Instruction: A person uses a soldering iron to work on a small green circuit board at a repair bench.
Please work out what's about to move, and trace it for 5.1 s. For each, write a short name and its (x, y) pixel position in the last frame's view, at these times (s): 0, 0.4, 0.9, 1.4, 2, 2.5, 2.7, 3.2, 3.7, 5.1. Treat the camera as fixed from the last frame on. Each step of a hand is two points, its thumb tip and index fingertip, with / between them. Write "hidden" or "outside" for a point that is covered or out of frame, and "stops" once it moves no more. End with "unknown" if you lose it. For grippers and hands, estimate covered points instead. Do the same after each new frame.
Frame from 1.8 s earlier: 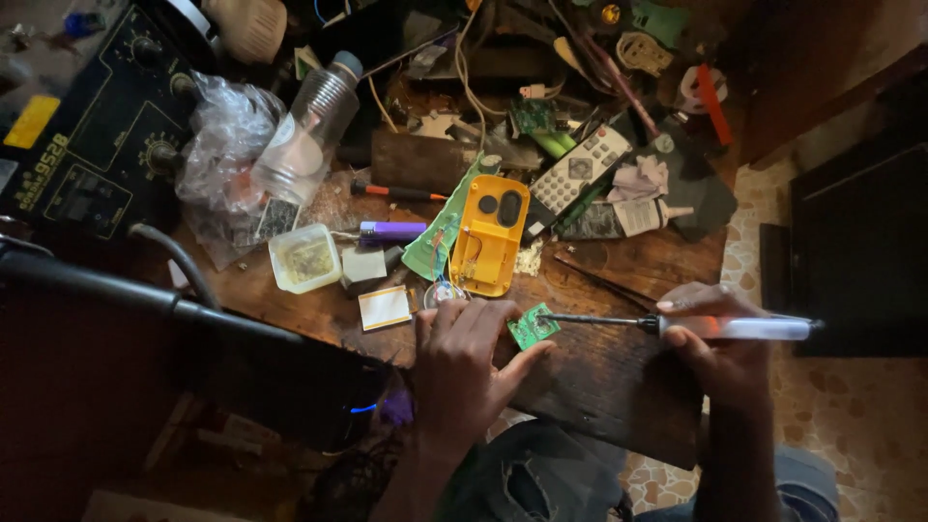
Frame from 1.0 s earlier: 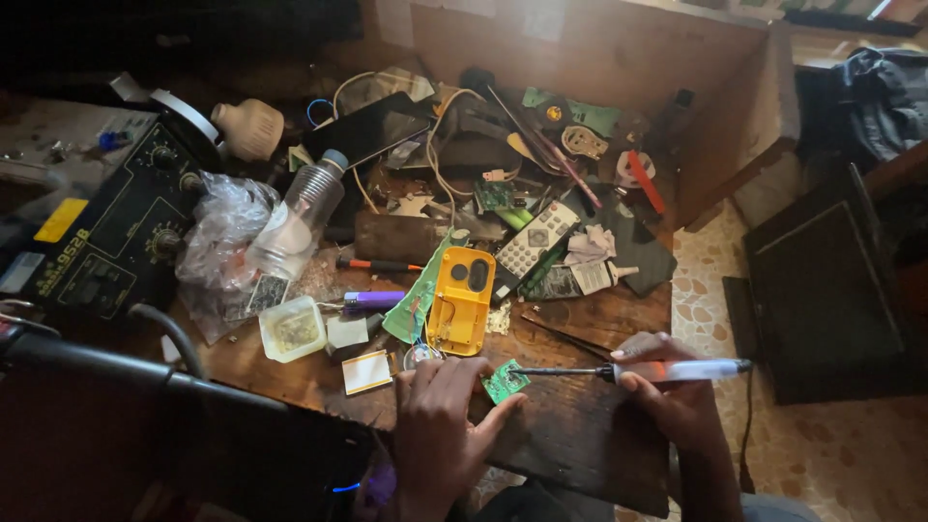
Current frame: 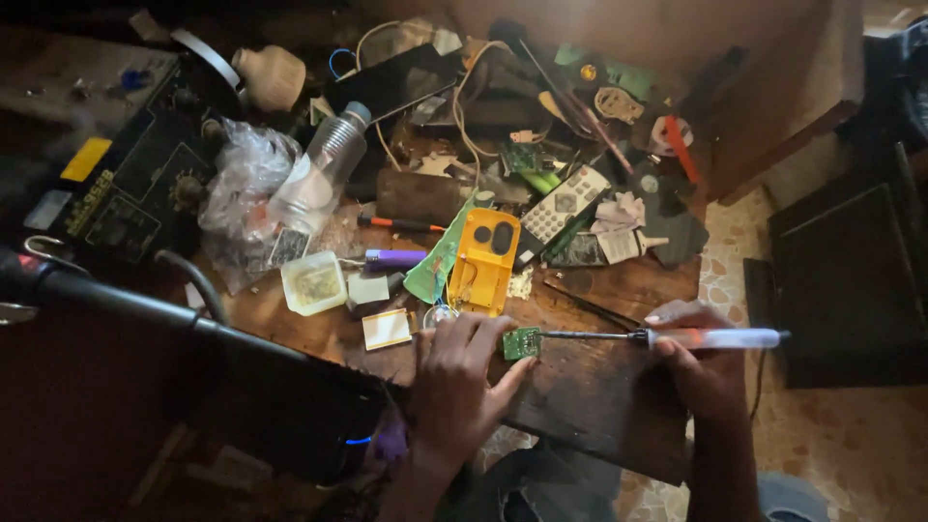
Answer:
small green circuit board: (522, 344) (522, 342) (524, 338) (524, 338) (525, 338) (525, 338) (524, 338) (526, 338) (485, 357) (522, 336)
soldering iron with translucent white handle: (668, 338) (664, 336) (658, 332) (655, 333) (657, 333) (655, 333) (655, 333) (659, 335) (619, 331) (652, 332)
left hand: (533, 365)/(513, 328) (528, 360)/(513, 327) (540, 358)/(511, 330) (541, 359)/(510, 333) (542, 357)/(511, 333) (540, 358)/(512, 332) (540, 358)/(510, 327) (540, 360)/(513, 329) (495, 371)/(470, 347) (533, 357)/(507, 326)
right hand: (658, 341)/(660, 326) (656, 339)/(654, 325) (651, 340)/(653, 323) (649, 341)/(651, 324) (652, 341)/(653, 324) (648, 340)/(648, 323) (646, 341)/(648, 324) (647, 344)/(647, 328) (597, 341)/(589, 324) (646, 336)/(647, 323)

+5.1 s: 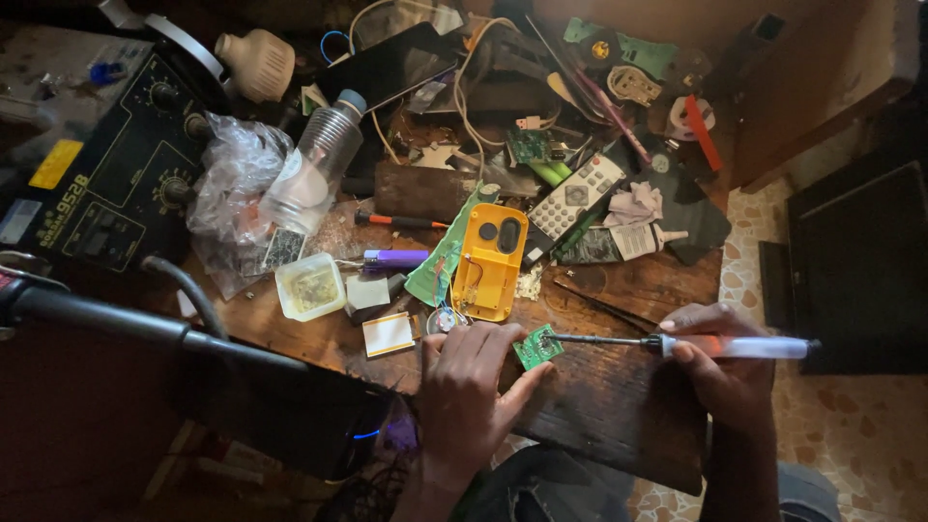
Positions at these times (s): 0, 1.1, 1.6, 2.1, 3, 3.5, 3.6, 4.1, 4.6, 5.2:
soldering iron with translucent white handle: (684, 345) (683, 345) outside (791, 43) (816, 47) stops
metal tweezers: (606, 307) (606, 307) (606, 307) (606, 307) (601, 367) (665, 396) (682, 405) (640, 442) (614, 381) (589, 369)
left hand: (550, 370)/(521, 336) (552, 371)/(522, 336) (557, 371)/(531, 341) (557, 373)/(530, 343) (558, 373)/(534, 341) (561, 370)/(532, 341) (559, 371)/(531, 342) (558, 373)/(533, 344) (568, 385)/(534, 350) (568, 381)/(536, 355)
right hand: (674, 344)/(674, 329) (678, 342)/(676, 328) outside (756, 70)/(818, 14) (597, 416)/(606, 367) (630, 391)/(622, 374) (652, 388)/(646, 369) (668, 479)/(615, 432) (616, 392)/(611, 373) (596, 397)/(610, 376)

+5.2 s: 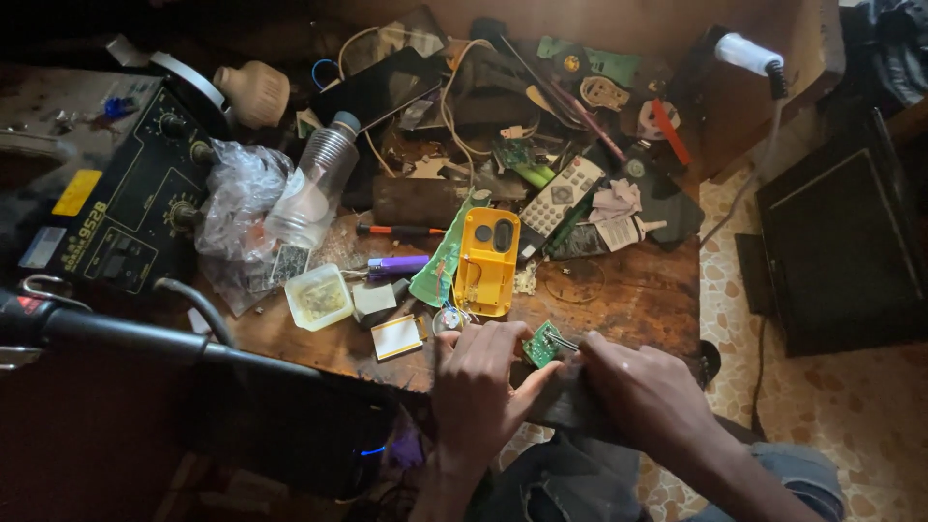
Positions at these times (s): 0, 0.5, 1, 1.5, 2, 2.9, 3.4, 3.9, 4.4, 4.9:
right hand: (588, 382)/(598, 360) (580, 379)/(586, 360) (580, 372)/(592, 376) (601, 368)/(615, 374) (583, 363)/(600, 366) (578, 368)/(591, 378) (574, 364)/(594, 370) (576, 361)/(588, 371) (561, 359)/(584, 361) (573, 357)/(591, 362)

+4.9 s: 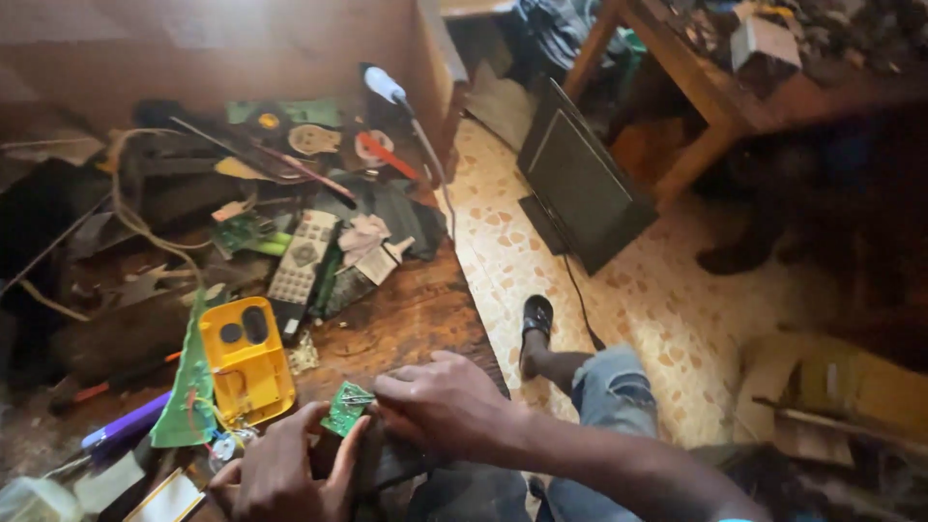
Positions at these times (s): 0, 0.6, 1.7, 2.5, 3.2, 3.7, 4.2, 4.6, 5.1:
left hand: (360, 408)/(323, 404) (361, 412)/(324, 409) (370, 424)/(326, 410) (365, 421)/(328, 412) (368, 422)/(329, 415) (361, 421)/(323, 410) (361, 422)/(325, 407) (364, 423)/(328, 408) (368, 429)/(327, 414)

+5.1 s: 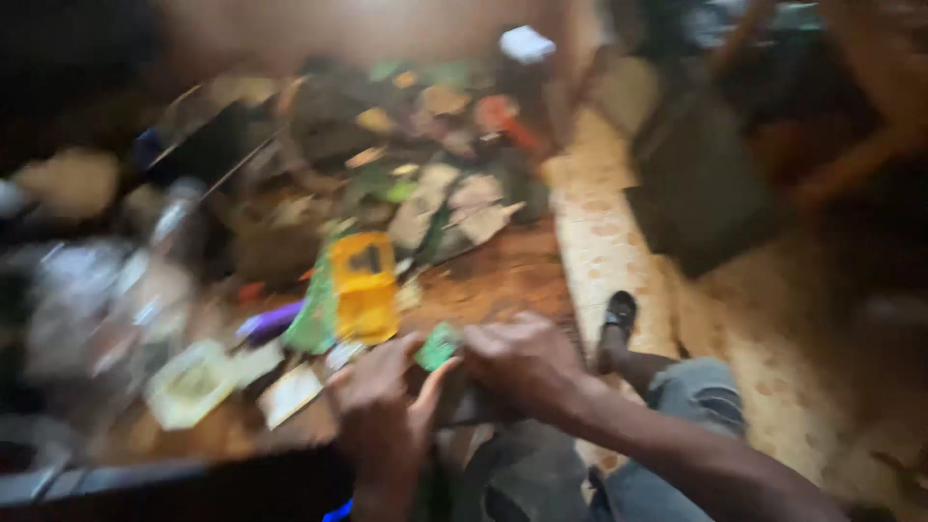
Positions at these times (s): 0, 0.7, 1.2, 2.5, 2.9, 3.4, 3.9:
small green circuit board: (436, 347) (422, 341) (419, 342) (443, 325) (420, 330) stops
metal tweezers: (458, 334) (451, 335) (447, 336) (463, 314) (447, 323) (439, 333) (464, 330)
left hand: (456, 362)/(424, 341) (444, 357)/(426, 342) (440, 355)/(418, 340) (461, 344)/(429, 315) (442, 348)/(404, 323) (437, 351)/(401, 332) (435, 346)/(402, 333)
right hand: (467, 354)/(479, 351) (464, 342)/(476, 343) (468, 349)/(474, 345) (470, 335)/(473, 315) (457, 335)/(455, 320) (452, 353)/(449, 340) (477, 340)/(478, 334)

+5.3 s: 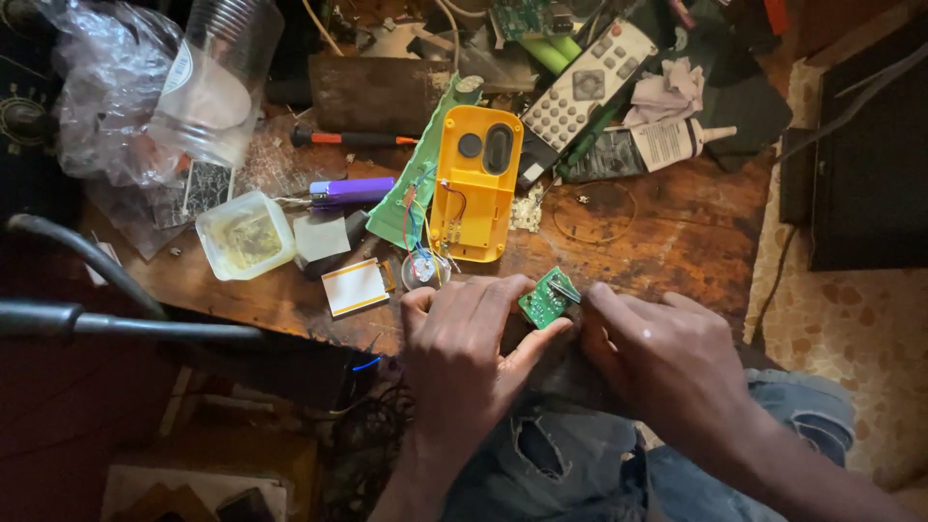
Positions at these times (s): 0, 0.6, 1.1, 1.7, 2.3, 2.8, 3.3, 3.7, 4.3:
small green circuit board: (548, 299) (547, 298) (548, 300) (546, 308) (550, 307) (559, 320) stops
metal tweezers: (577, 297) (585, 305) (582, 303) (569, 308) (624, 304) (613, 313) stops
left hand: (571, 321)/(528, 287) (567, 320)/(527, 291) (571, 326)/(529, 294) (565, 330)/(529, 300) (571, 332)/(534, 299) (566, 341)/(554, 293) (558, 344)/(556, 291) (574, 372)/(559, 290) (554, 354)/(564, 282)
right hand: (588, 316)/(597, 316) (595, 322)/(613, 335) (589, 322)/(606, 327) (603, 322)/(594, 318) (632, 337)/(635, 319) (623, 336)/(620, 316) (628, 330)/(621, 314) (621, 328)/(614, 311) (634, 328)/(621, 307)

